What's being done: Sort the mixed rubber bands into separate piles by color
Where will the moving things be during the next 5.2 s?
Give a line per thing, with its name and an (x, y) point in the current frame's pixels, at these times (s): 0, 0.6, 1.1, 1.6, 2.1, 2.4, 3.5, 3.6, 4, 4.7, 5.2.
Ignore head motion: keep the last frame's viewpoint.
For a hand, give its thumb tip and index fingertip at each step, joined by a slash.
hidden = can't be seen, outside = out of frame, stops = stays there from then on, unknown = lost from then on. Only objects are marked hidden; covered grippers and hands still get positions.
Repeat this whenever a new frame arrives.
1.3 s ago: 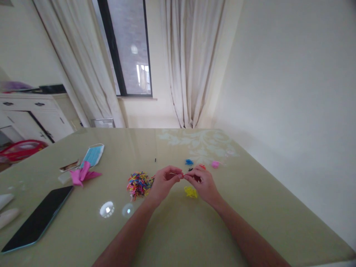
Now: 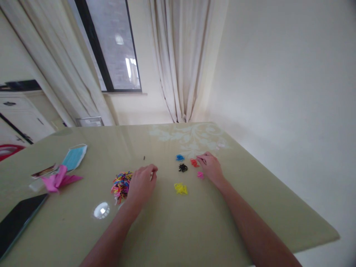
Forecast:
black rubber band: hidden (175, 175) (192, 163) (192, 159) (185, 161) (185, 169) hidden hidden hidden hidden hidden
black rubber band: (144, 158) (144, 158) (144, 158) hidden hidden hidden (176, 171) (177, 173) (180, 171) (192, 167) (186, 169)
left hand: (155, 172)/(159, 172) (176, 176)/(174, 174) (152, 171)/(152, 162) (152, 166)/(151, 160) (148, 170)/(149, 172) (149, 172)/(153, 169) (173, 172)/(174, 173) (175, 174)/(176, 174) (175, 174)/(176, 175) (142, 177)/(146, 176) (145, 170)/(148, 171)
right hand: (197, 157)/(195, 160) (175, 176)/(175, 176) (193, 165)/(192, 169) (193, 162)/(191, 165) (188, 163)/(187, 165) (186, 171)/(188, 172) (179, 172)/(178, 170) (178, 173)/(178, 173) (182, 170)/(181, 173) (195, 168)/(194, 166) (188, 169)/(187, 173)

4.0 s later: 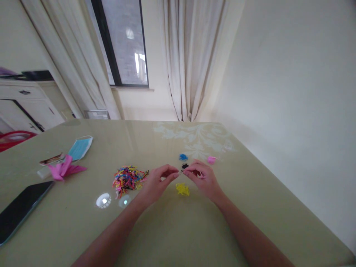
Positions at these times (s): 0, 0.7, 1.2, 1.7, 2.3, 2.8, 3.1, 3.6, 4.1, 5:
black rubber band: (182, 171) (196, 168) (189, 169) hidden hidden hidden hidden hidden hidden hidden
black rubber band: hidden hidden hidden (152, 173) (172, 170) (178, 175) (190, 167) (194, 166) (193, 169) (187, 171)
left hand: (177, 173)/(178, 174) (143, 173)/(147, 173) (147, 167)/(150, 168) (153, 162)/(155, 161) (172, 169)/(172, 167) (178, 174)/(177, 174) (169, 170)/(170, 170) (150, 170)/(153, 173) (151, 170)/(153, 173) (165, 166)/(166, 167)
right hand: (184, 171)/(184, 173) (199, 170)/(198, 167) (190, 169)/(189, 173) (189, 169)/(191, 174) (180, 175)/(180, 171) (180, 177)/(178, 178) (191, 169)/(190, 172) (198, 167)/(196, 170) (197, 169)/(196, 171) (189, 171)/(187, 174)

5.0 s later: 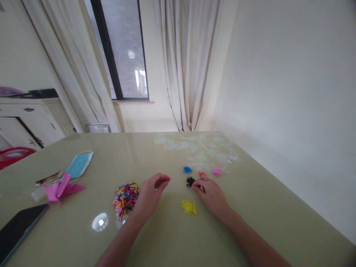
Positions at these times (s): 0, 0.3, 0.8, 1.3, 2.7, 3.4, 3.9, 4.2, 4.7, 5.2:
red rubber band: hidden (174, 183) (184, 192) (204, 184) hidden hidden hidden hidden hidden hidden
yellow rubber band: hidden hidden hidden hidden hidden (186, 190) (188, 191) (201, 183) (190, 196) hidden
left hand: (168, 181)/(170, 181) (175, 185)/(175, 183) (184, 193)/(184, 187) (150, 190)/(153, 190) (151, 182)/(154, 182) (184, 189)/(184, 189) (184, 188)/(186, 187) (154, 189)/(155, 189) (151, 189)/(150, 191) (163, 177)/(163, 179)
right hand: (194, 185)/(192, 189) (193, 184)/(193, 188) (186, 191)/(185, 193) (207, 184)/(207, 184) (209, 171)/(208, 177) (191, 192)/(188, 190) (193, 192)/(189, 191) (204, 185)/(203, 185) (191, 193)/(191, 196) (191, 200)/(190, 204)

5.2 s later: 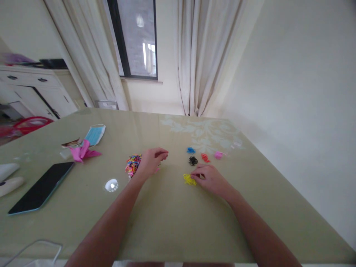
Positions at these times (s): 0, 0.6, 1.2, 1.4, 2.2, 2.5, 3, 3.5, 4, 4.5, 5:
black rubber band: hidden (188, 167) (199, 161) (202, 162) (194, 161) hidden hidden hidden hidden hidden hidden
pink rubber band: hidden hidden hidden hidden hidden hidden (188, 166) (189, 167) (204, 163) (211, 165) (211, 169)
left hand: (168, 153)/(168, 155) (189, 166)/(185, 166) (174, 159)/(175, 159) (158, 164)/(159, 160) (159, 160)/(158, 163) (169, 158)/(168, 161) (189, 165)/(187, 167) (190, 167)/(189, 168) (166, 163)/(167, 161) (157, 163)/(158, 166) (158, 160)/(159, 164)
right hand: (192, 175)/(190, 178) (189, 170)/(187, 169) (200, 164)/(198, 162) (205, 162)/(203, 161) (196, 161)/(193, 160) (196, 161)/(193, 159) (191, 169)/(190, 170) (192, 169)/(190, 169) (206, 166)/(203, 165) (213, 163)/(214, 168) (214, 167)/(211, 170)

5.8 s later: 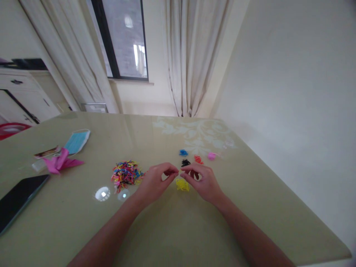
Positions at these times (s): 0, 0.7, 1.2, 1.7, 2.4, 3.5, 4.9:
yellow rubber band: (180, 173) (198, 174) (183, 180) hidden hidden hidden hidden
black rubber band: hidden hidden hidden hidden (181, 171) (185, 163) hidden
left hand: (177, 173)/(178, 175) (149, 168)/(148, 167) (148, 163)/(148, 166) (149, 161)/(152, 163) (178, 172)/(178, 170) (154, 163)/(154, 167) (143, 169)/(147, 172)
right hand: (181, 173)/(180, 172) (204, 178)/(204, 177) (185, 180)/(185, 183) (186, 178)/(185, 179) (184, 172)/(182, 173) (188, 162)/(185, 162) (204, 171)/(203, 170)

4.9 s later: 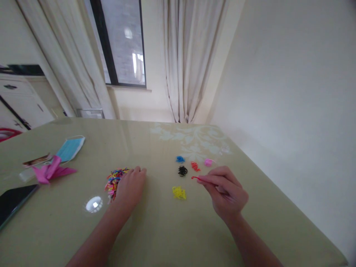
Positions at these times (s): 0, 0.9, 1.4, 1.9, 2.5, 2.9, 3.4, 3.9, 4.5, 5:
red rubber band: (195, 178) (197, 165) hidden hidden hidden hidden hidden hidden hidden hidden
yellow rubber band: hidden hidden (167, 174) (177, 187) hidden hidden hidden hidden hidden hidden
red rubber band: hidden hidden hidden hidden hidden (156, 164) (160, 170) (194, 165) hidden hidden
left hand: (139, 177)/(143, 179) (159, 168)/(159, 164) (169, 177)/(166, 173) (172, 184)/(177, 187) (142, 174)/(143, 177) (156, 164)/(156, 161) (160, 171)/(159, 170) (194, 165)/(193, 167) (149, 167)/(148, 166) (143, 182)/(145, 185)
right hand: (200, 178)/(200, 177) (200, 164)/(197, 164) (198, 163)/(195, 163) (197, 164)/(194, 164) (193, 165)/(190, 166) (192, 166)/(189, 167) (193, 164)/(190, 165) (200, 158)/(198, 158) (196, 161)/(193, 161) (190, 167)/(188, 168)

